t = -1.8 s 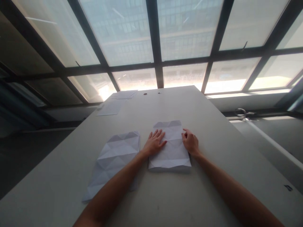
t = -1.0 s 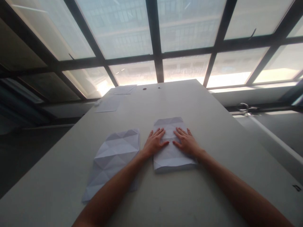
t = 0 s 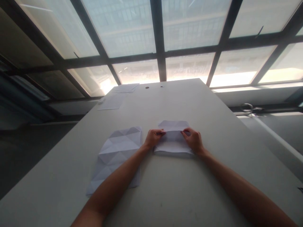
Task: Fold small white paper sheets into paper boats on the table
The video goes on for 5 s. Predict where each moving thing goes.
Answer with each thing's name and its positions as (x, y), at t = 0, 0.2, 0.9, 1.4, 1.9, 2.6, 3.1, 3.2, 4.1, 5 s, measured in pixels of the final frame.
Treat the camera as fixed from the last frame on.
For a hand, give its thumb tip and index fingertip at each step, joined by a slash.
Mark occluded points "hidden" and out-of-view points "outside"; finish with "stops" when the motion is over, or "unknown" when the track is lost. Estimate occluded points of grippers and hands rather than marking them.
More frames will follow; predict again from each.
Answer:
creased white paper sheet: (173, 137) (173, 137) (173, 131) (173, 135) (174, 141) (174, 140) (174, 140) stops
left hand: (166, 133)/(167, 132) (163, 130)/(163, 131) (156, 124)/(154, 118) (162, 132)/(165, 128) (174, 143)/(174, 132) (168, 138)/(167, 129) (167, 136)/(167, 128) (169, 139)/(172, 130) unknown
right hand: (182, 132)/(182, 132) (184, 129)/(186, 124) (187, 128)/(188, 123) (186, 130)/(186, 123) (179, 139)/(175, 128) (178, 136)/(180, 127) (176, 139)/(176, 129) (173, 141)/(173, 131) (181, 135)/(182, 127) (177, 139)/(177, 133)

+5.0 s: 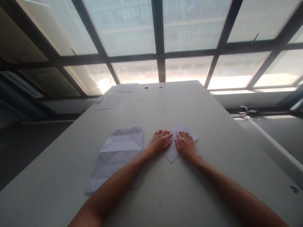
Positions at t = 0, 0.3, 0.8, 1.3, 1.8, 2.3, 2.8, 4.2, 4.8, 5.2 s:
left hand: (171, 141)/(173, 135) (170, 140)/(174, 136) (171, 141)/(171, 131) (171, 142)/(169, 130) (170, 140)/(170, 133) (169, 136)/(169, 137) (164, 130)/(164, 132) (172, 143)/(174, 133) stops
right hand: (176, 140)/(176, 134) (179, 139)/(173, 133) (181, 135)/(181, 129) (178, 140)/(178, 132) (179, 138)/(178, 136) (181, 135)/(180, 136) (182, 132)/(181, 132) (178, 138)/(180, 129) (177, 140)/(173, 130) (174, 141)/(175, 131)

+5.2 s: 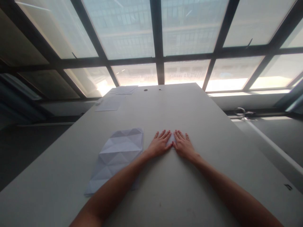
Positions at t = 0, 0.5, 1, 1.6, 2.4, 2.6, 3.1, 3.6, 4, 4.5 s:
left hand: (173, 143)/(172, 133) (169, 142)/(164, 130) (170, 143)/(169, 132) (173, 146)/(174, 134) (172, 145)/(173, 134) (172, 145)/(173, 134) (172, 146)/(173, 134) (172, 145)/(173, 134) (171, 144)/(171, 133) (166, 138)/(162, 130)
right hand: (174, 142)/(174, 132) (177, 140)/(180, 131) (180, 139)/(178, 130) (173, 142)/(172, 133) (174, 142)/(173, 133) (174, 141)/(175, 132) (178, 139)/(180, 131) (174, 142)/(173, 133) (174, 141)/(174, 132) (175, 141)/(175, 132)

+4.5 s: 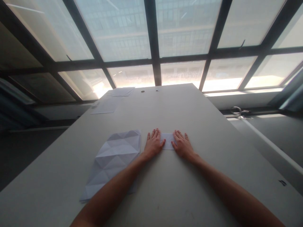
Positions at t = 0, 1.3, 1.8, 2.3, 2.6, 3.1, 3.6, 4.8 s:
creased white paper sheet: (168, 141) (169, 137) (170, 137) (170, 138) (170, 138) (170, 137) (168, 137) (174, 137)
left hand: (164, 140)/(160, 131) (167, 142)/(166, 133) (167, 142)/(166, 134) (168, 144)/(169, 138) (167, 144)/(169, 140) (166, 140)/(168, 139) (159, 132)/(161, 130) (168, 139)/(169, 142)
right hand: (173, 142)/(173, 133) (175, 140)/(176, 133) (175, 140)/(175, 133) (174, 141)/(174, 134) (173, 141)/(173, 134) (170, 144)/(173, 134) (174, 140)/(172, 136) (183, 130)/(183, 130)

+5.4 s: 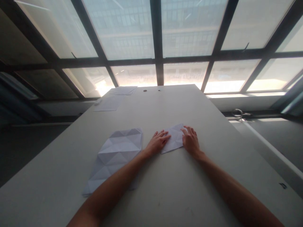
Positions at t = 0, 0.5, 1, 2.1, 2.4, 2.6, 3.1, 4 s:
creased white paper sheet: (174, 139) (170, 146) (172, 146) stops
left hand: (167, 140)/(171, 137) (167, 140)/(169, 138) (170, 144)/(171, 134) (169, 143)/(169, 133) (168, 142)/(170, 134) (170, 143)/(169, 133) (171, 144)/(168, 132) (172, 146)/(175, 138)
right hand: (184, 135)/(180, 129) (172, 144)/(169, 140) (174, 140)/(174, 132) (175, 139)/(172, 142) (174, 141)/(172, 144) (173, 143)/(169, 143) (173, 144)/(169, 135) (182, 136)/(182, 130)

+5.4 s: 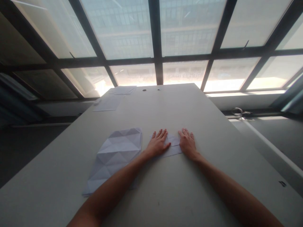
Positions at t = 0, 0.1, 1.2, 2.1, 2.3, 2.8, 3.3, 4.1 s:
right hand: (183, 138)/(179, 132) (183, 138)/(179, 132) (172, 142)/(171, 134) (181, 139)/(179, 131) (186, 137)/(184, 129) (185, 133)/(184, 129) (179, 137)/(180, 130) (180, 139)/(175, 133)

